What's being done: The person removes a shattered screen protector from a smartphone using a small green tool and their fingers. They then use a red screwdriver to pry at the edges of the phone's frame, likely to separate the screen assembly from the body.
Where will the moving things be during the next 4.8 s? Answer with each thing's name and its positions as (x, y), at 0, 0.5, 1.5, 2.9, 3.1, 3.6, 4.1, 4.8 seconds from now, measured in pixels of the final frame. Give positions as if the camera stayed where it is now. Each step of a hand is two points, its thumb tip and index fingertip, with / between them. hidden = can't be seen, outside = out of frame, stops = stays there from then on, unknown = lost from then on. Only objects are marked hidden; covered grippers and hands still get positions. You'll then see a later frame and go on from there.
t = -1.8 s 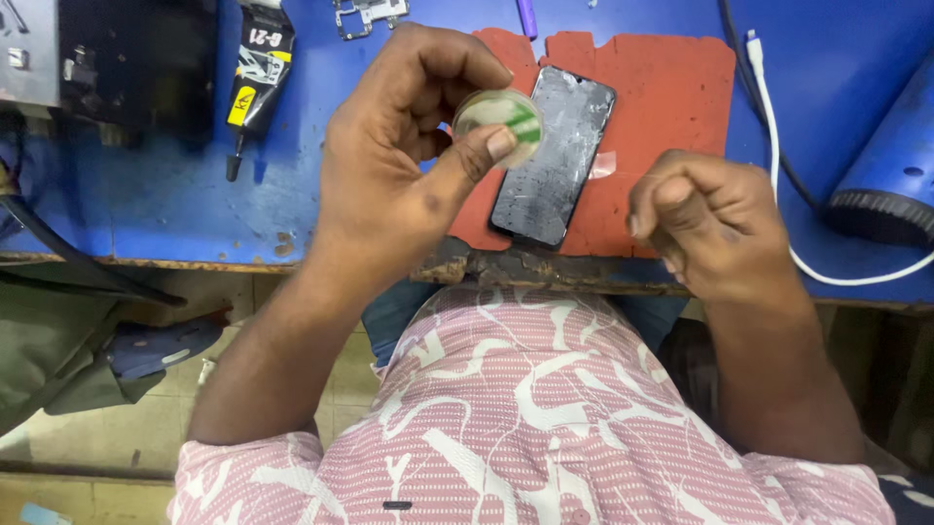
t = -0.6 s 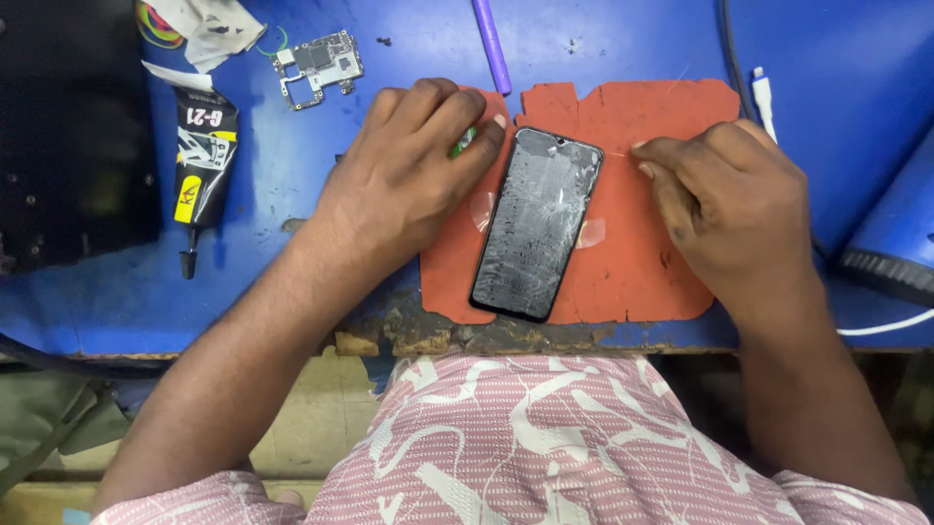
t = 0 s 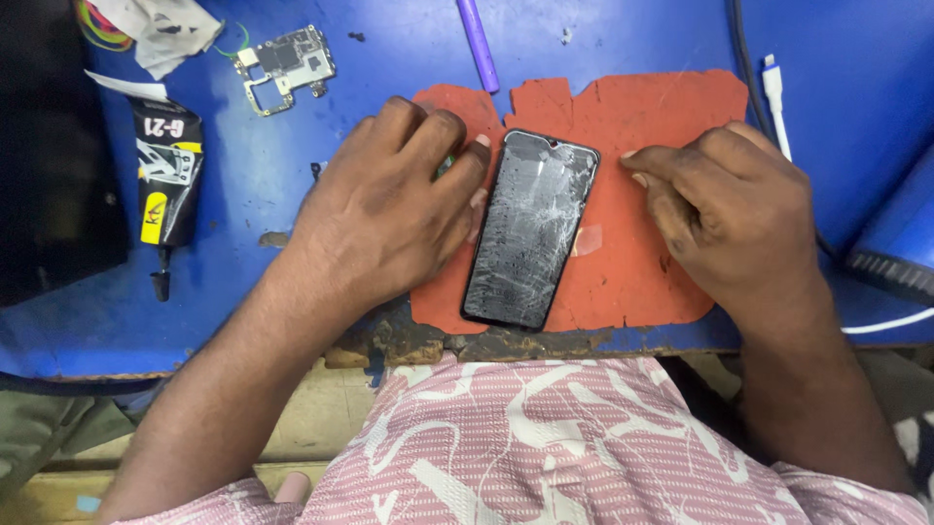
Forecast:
small round wire spool with green label: (444, 163) (440, 170) (430, 178) hidden (444, 210) (428, 221) (412, 233) (431, 238)
left hand: (475, 204)/(475, 158) (468, 216)/(474, 164) (455, 231)/(470, 176) (451, 255)/(436, 233) (470, 245)/(461, 219) (398, 270)/(397, 246) (446, 279)/(437, 237) (467, 264)/(457, 237)
right hand: (645, 176)/(640, 158) (640, 183)/(628, 161) (641, 189)/(632, 178) (673, 211)/(661, 217) (708, 234)/(691, 227) (642, 207)/(627, 212) (681, 227)/(669, 228) (558, 270)/(486, 282)

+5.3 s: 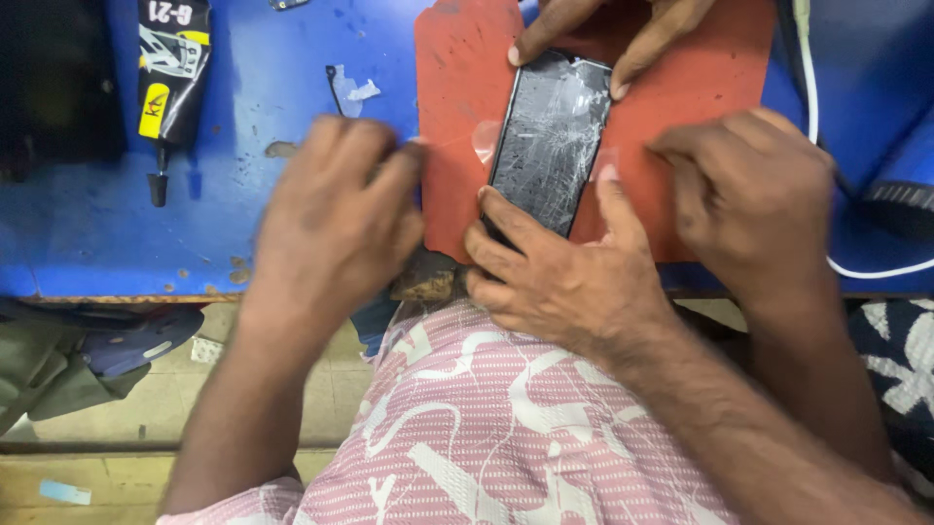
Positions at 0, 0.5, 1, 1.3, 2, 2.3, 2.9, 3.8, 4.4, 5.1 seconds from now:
small round wire spool with green label: (415, 165) (379, 193) (434, 165) hidden hidden hidden hidden hidden hidden hidden
left hand: (410, 203)/(418, 147) (406, 226)/(416, 164) (468, 197)/(469, 156) (383, 231)/(405, 181) (401, 231)/(412, 188) (403, 238)/(415, 194) (366, 270)/(369, 238) (369, 259)/(372, 239) (369, 286)/(368, 260) (446, 262)/(436, 241)
right hand: (606, 175)/(493, 203) (591, 165)/(499, 166) (593, 162)/(493, 171) (574, 164)/(499, 184) (605, 183)/(490, 267) (598, 240)/(549, 271) (550, 282)/(538, 277) (526, 279)/(529, 272) (567, 253)/(531, 255) (594, 257)/(534, 269)

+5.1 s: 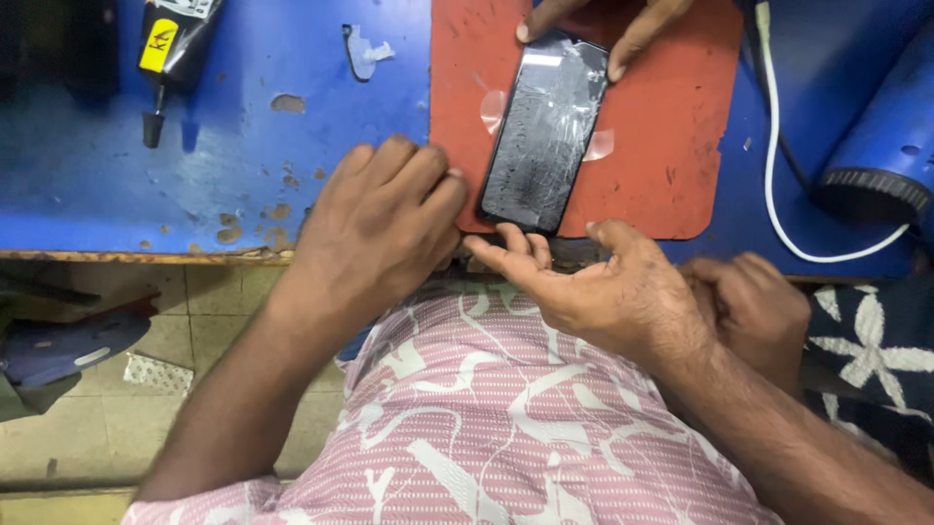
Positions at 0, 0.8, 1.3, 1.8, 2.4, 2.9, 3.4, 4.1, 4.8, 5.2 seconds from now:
left hand: (451, 221)/(444, 196) (456, 235)/(457, 197) (372, 263)/(370, 244) (342, 291)/(342, 274) (456, 254)/(446, 240) (351, 265)/(356, 254) (310, 275)/(314, 273) (423, 243)/(447, 230) (463, 35)/(494, 17) (471, 60)/(507, 27)
right hand: (589, 227)/(529, 244) (599, 186)/(511, 216) (594, 208)/(544, 223) (528, 236)/(503, 224) (540, 228)/(529, 217) (554, 194)/(527, 184) (543, 257)/(523, 237) (842, 174)/(821, 164) (668, 69)/(671, 61) (663, 81)/(666, 61)

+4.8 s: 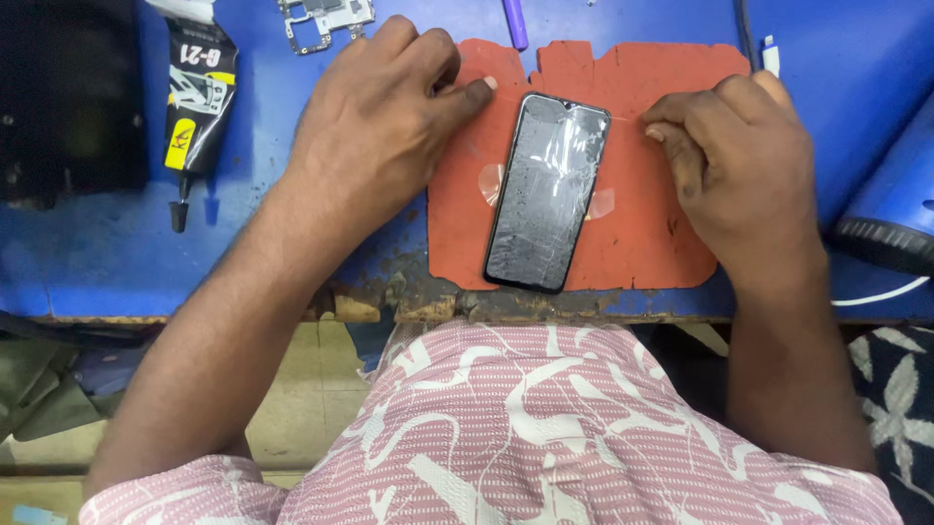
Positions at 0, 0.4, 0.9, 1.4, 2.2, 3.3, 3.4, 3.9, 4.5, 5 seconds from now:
small round wire spool with green label: hidden hidden hidden (427, 154) (414, 167) hidden hidden hidden hidden (417, 205)
thin cutting wire: (566, 105) (569, 115) hidden hidden hidden (518, 184) (515, 186) (501, 191) (536, 193) (565, 194)
left hand: (447, 115)/(477, 94) (456, 136)/(490, 103) (450, 178)/(487, 130) (445, 185)/(485, 129) (436, 199)/(458, 142) (406, 247)/(418, 207) (428, 233)/(439, 197) (394, 244)/(399, 214) (403, 257)/(406, 223) (445, 228)/(451, 188)
right hand: (659, 129)/(661, 125) (655, 142)/(656, 126) (654, 136)/(657, 123) (653, 170)/(643, 141) (639, 185)/(632, 165) (638, 174)/(628, 161) (662, 171)/(654, 160) (623, 188)/(611, 173) (649, 202)/(634, 193) (513, 325)/(508, 291)

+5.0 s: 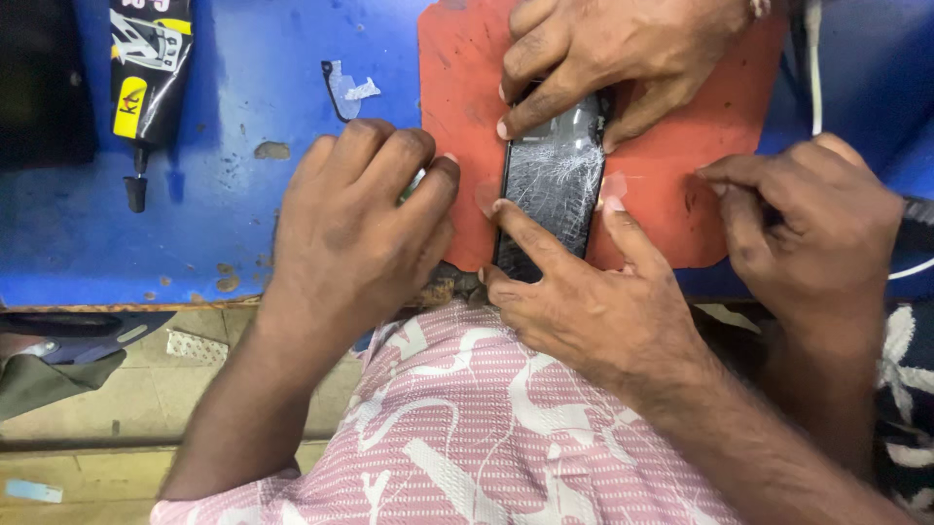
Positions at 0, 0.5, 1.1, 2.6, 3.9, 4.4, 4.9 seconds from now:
small round wire spool with green label: (413, 182) (328, 258) (378, 246) hidden hidden hidden hidden
thin cutting wire: (576, 169) hidden hidden hidden hidden hidden (538, 337)
left hand: (444, 207)/(452, 163) (365, 271)/(376, 233) (403, 262)/(408, 221) (333, 333)/(330, 328) (448, 314)/(437, 310) (357, 342)/(349, 346) (372, 330)/(379, 334)
right hand: (515, 309)/(510, 273) (510, 306)/(507, 277) (594, 228)/(504, 258) (583, 268)/(565, 230) (556, 168)/(518, 156) (572, 171)/(530, 163) (604, 216)/(557, 185)

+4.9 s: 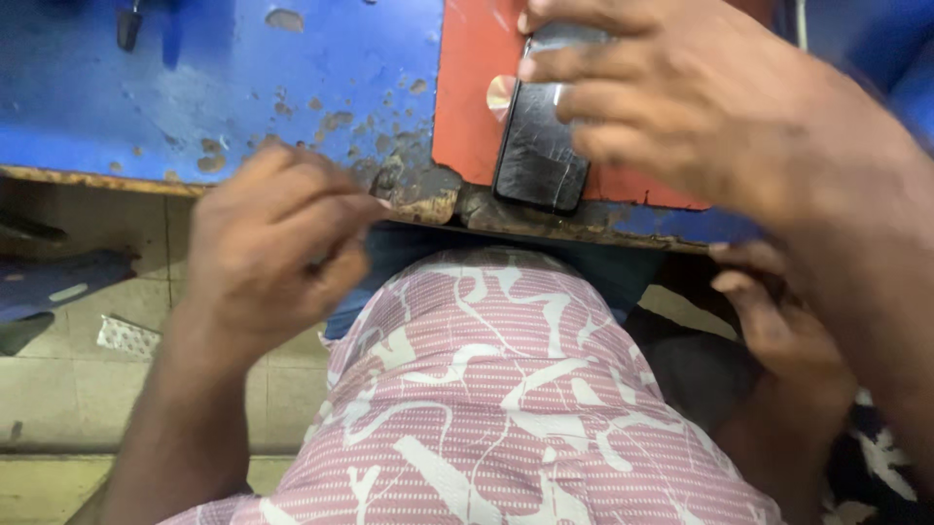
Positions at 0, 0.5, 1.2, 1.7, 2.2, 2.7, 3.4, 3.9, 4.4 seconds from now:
small round wire spool with green label: hidden outside outside (345, 53) (381, 106) (391, 118) hidden hidden hidden
thin cutting wire: (547, 233) outside (585, 19) (584, 28) (583, 36) (564, 58) (538, 91) hidden hidden
left hand: (370, 209)/(379, 208) outside (413, 2)/outside (357, 92)/(405, 40) (410, 130)/(439, 76) (413, 145)/(442, 85) (357, 168)/(380, 120) (391, 159)/(420, 109) (406, 154)/(428, 102)
right hand: (619, 116)/(575, 81) (732, 65)/(749, 43) (744, 83)/(733, 66) (727, 52)/(712, 37) (751, 28)/(731, 8) (745, 46)/(734, 37) (700, 81)/(685, 66) (732, 97)/(720, 89) (743, 121)/(729, 113)

